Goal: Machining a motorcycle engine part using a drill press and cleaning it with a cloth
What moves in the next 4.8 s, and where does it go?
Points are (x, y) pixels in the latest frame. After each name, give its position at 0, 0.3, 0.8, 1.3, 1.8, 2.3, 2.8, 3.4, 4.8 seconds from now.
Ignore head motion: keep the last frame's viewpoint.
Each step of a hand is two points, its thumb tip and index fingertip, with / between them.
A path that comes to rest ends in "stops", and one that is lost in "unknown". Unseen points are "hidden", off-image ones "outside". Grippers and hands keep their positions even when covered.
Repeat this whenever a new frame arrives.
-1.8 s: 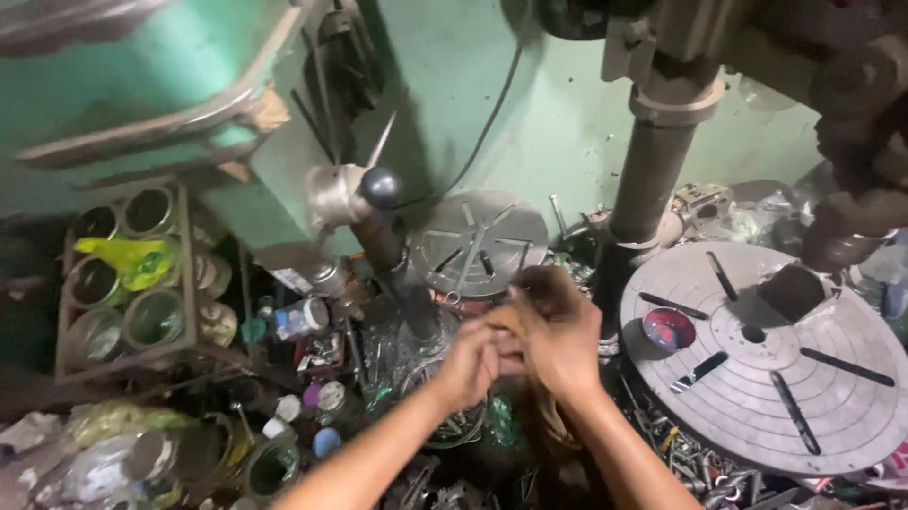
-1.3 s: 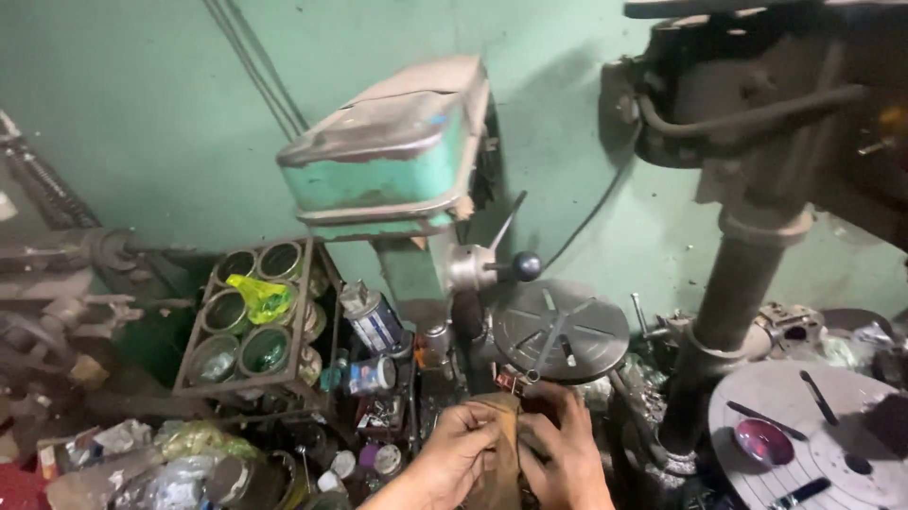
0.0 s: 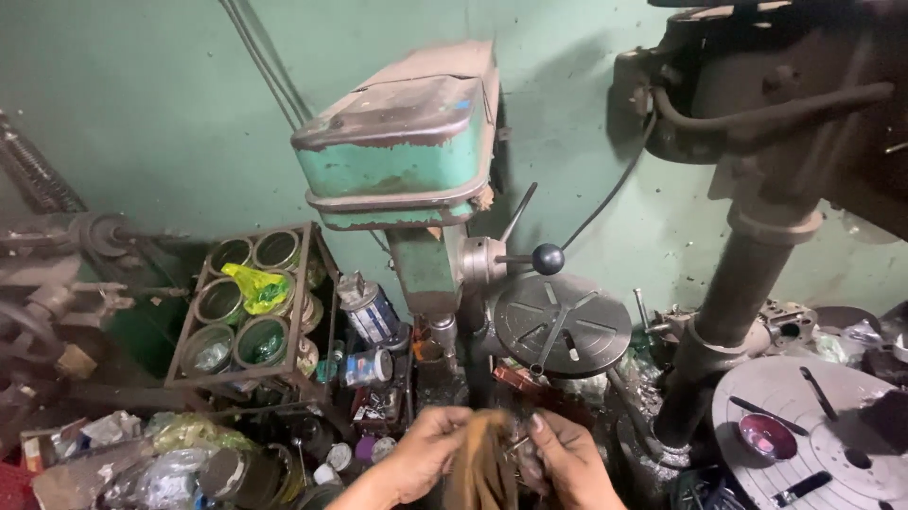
brown cleaning cloth: (482, 462) (474, 455) (465, 455) (461, 459) (461, 459) (460, 459) (461, 460) (475, 469) (491, 442)
metal engine valve: (519, 442) (494, 442) (481, 444) (476, 444) (476, 446) (476, 446) (475, 443) hidden hidden
left hand: (477, 430)/(487, 427) (474, 443)/(489, 427) (472, 449)/(486, 429) (470, 450)/(484, 427) (472, 448)/(483, 422) (467, 450)/(478, 422) (465, 448)/(477, 423) (450, 425)/(466, 402) (449, 416)/(446, 435)
right hand: (531, 421)/(532, 449) (506, 435)/(518, 475) (492, 446)/(492, 479) (490, 453)/(484, 444) (490, 455)/(486, 446) (491, 456)/(486, 448) (486, 454)/(483, 454) (644, 362)/(631, 365) unknown

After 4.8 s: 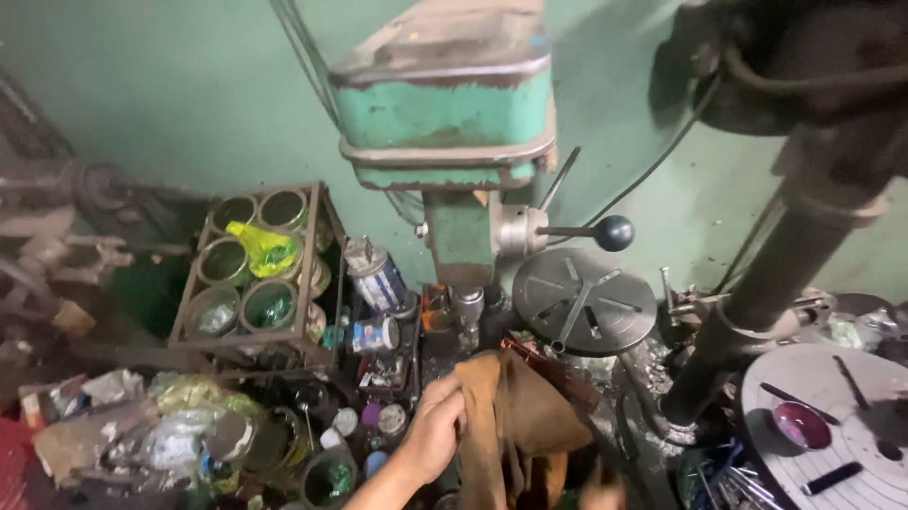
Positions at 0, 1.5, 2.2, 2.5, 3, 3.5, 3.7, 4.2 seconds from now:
brown cleaning cloth: (514, 422) (475, 435) (465, 435) (475, 439) (475, 439) (466, 435) stops
left hand: (469, 394)/(466, 415) (473, 423)/(487, 398) (460, 426)/(463, 407) (458, 430)/(478, 400) (472, 423)/(476, 411) (462, 430)/(464, 404) (457, 425)/(461, 393) (462, 421)/(465, 394)

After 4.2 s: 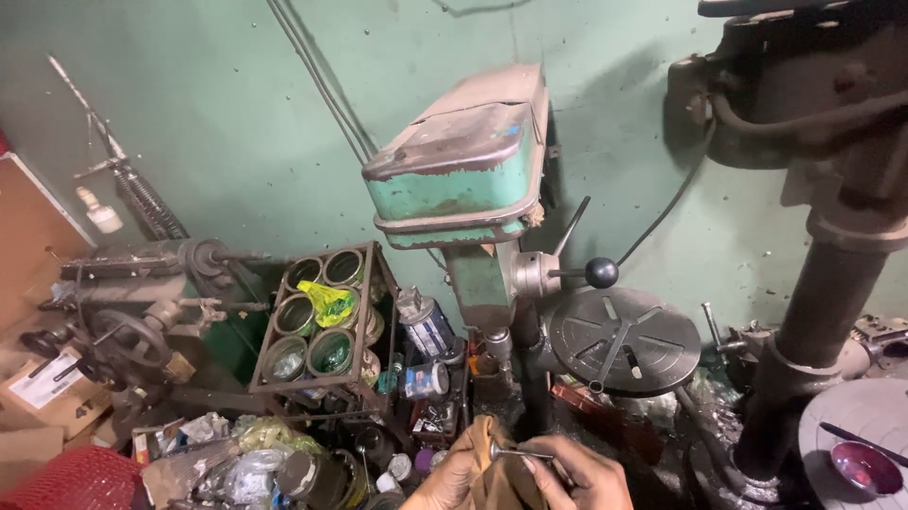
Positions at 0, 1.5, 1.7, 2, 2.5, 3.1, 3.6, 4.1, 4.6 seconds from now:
brown cleaning cloth: (497, 472) hidden (581, 392) (575, 422) (669, 429) (719, 496) (688, 472) outside outside
right hand: (525, 461)/(523, 456) (604, 437)/(593, 435) (635, 408)/(619, 405) (637, 414)/(630, 415) (726, 377)/(733, 394) (720, 404)/(729, 414) (707, 421)/(731, 431) (694, 438)/(716, 453) (698, 454)/(713, 469)

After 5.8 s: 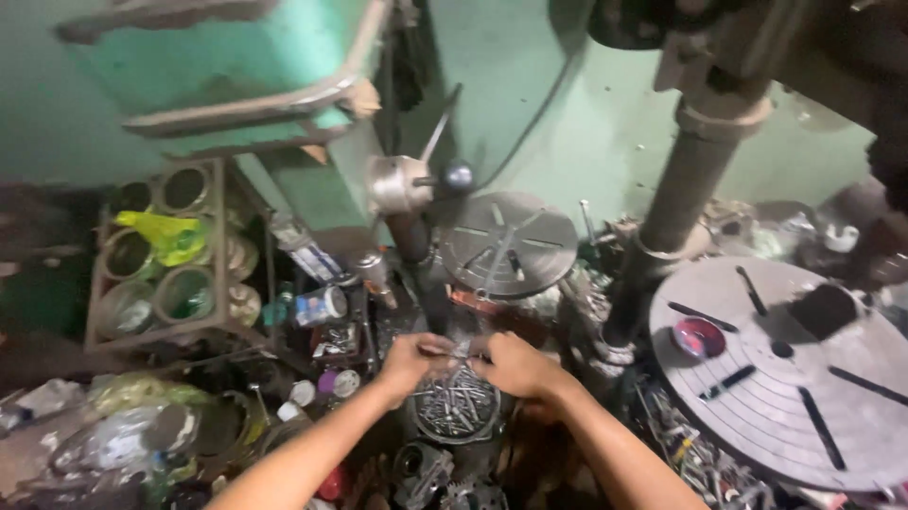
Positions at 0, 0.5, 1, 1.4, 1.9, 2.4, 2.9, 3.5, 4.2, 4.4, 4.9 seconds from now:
metal engine valve: (471, 356) (470, 351) (462, 350) (460, 354) (454, 350) (449, 349) (451, 353) (452, 349) (452, 348) (450, 349) (451, 360)
left hand: (455, 365)/(453, 346) (456, 351)/(455, 343) (460, 348)/(454, 344) (462, 355)/(458, 350) (449, 356)/(451, 355) (441, 357)/(438, 362) (438, 363)/(440, 371) (440, 343)/(450, 346) (447, 356)/(453, 332) (445, 355)/(440, 372) (439, 363)/(448, 363)
right hand: (461, 356)/(474, 366) (472, 356)/(469, 349) (456, 354)/(458, 352) (463, 357)/(456, 351) (458, 344)/(460, 349) (451, 344)/(471, 360) (446, 349)/(463, 374) (454, 349)/(450, 345) (455, 351)/(444, 349) (453, 351)/(455, 361) (457, 368)/(463, 366)

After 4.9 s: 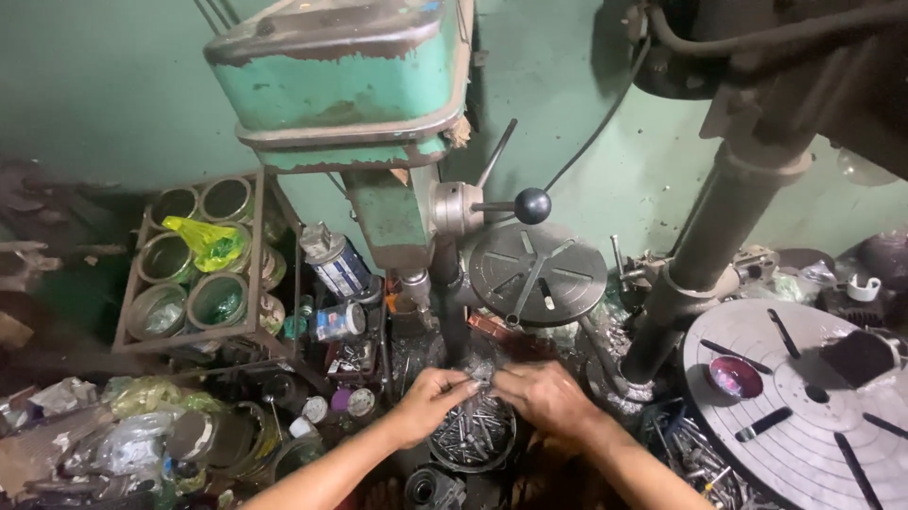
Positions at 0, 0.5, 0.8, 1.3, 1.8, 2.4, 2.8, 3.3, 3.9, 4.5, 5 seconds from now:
metal engine valve: (487, 384) (494, 389) (489, 394) (490, 391) (486, 394) (505, 392) (510, 385) (518, 376) (519, 364) (489, 385) (453, 412)
finned aluminium cylinder head: (434, 490) (434, 490) (434, 490) (434, 490) (434, 490) (434, 490) (434, 490) (447, 494) (446, 492) (408, 457) (387, 449)
left hand: (473, 387)/(481, 388) (485, 383)/(488, 400) (485, 394)/(470, 415) (475, 384)/(476, 389) (478, 394)/(481, 407) (492, 391)/(491, 403) (488, 401)/(486, 404) (447, 488)/(432, 475) (450, 483)/(423, 455) (395, 389)/(424, 414) (380, 393)/(385, 374)
right hand: (493, 392)/(500, 391) (502, 387)/(507, 391) (496, 390)/(508, 415) (502, 388)/(507, 397) (495, 400)/(504, 405) (505, 383)/(515, 394) (525, 376)/(549, 388) (516, 378)/(520, 390) (520, 367)/(505, 359) (515, 379)/(500, 368) (462, 448)/(450, 445)

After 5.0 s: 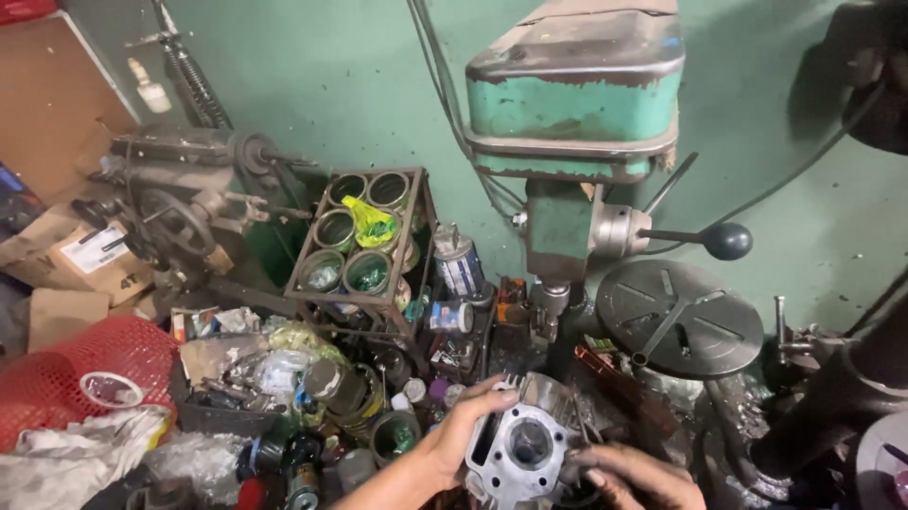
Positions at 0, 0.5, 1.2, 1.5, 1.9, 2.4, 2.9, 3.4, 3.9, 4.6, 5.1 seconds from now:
brown cleaning cloth: outside outside outside outside outside outside outside outside outside (625, 452) (523, 475)
metal engine valve: (583, 432) (555, 492) (557, 481) (567, 475) (563, 483) (648, 391) (702, 333) (707, 342) stops
finned aluminium cylinder head: (522, 445) (522, 441) (511, 439) (515, 443) (516, 447) (517, 423) (534, 419) (517, 399) (513, 401) (506, 409) (503, 397)
left hand: (510, 392)/(507, 377) (513, 396)/(505, 369) (505, 376)/(515, 406) (510, 378)/(537, 417) (508, 381)/(536, 414) (502, 373)/(526, 390) (517, 368)/(513, 376) (492, 362)/(511, 378) (496, 365)/(481, 364) (491, 362)/(474, 362) (519, 393)/(490, 349)
right hand: (585, 471)/(572, 464) (553, 490)/(546, 487) (564, 467)/(551, 473) (584, 467)/(569, 460) (580, 476)/(567, 468) (683, 403)/(681, 389) (697, 376)/(670, 337) (689, 387)/(703, 379) (638, 509)/(641, 497) (667, 433)/(666, 440) (555, 438)/(541, 424)

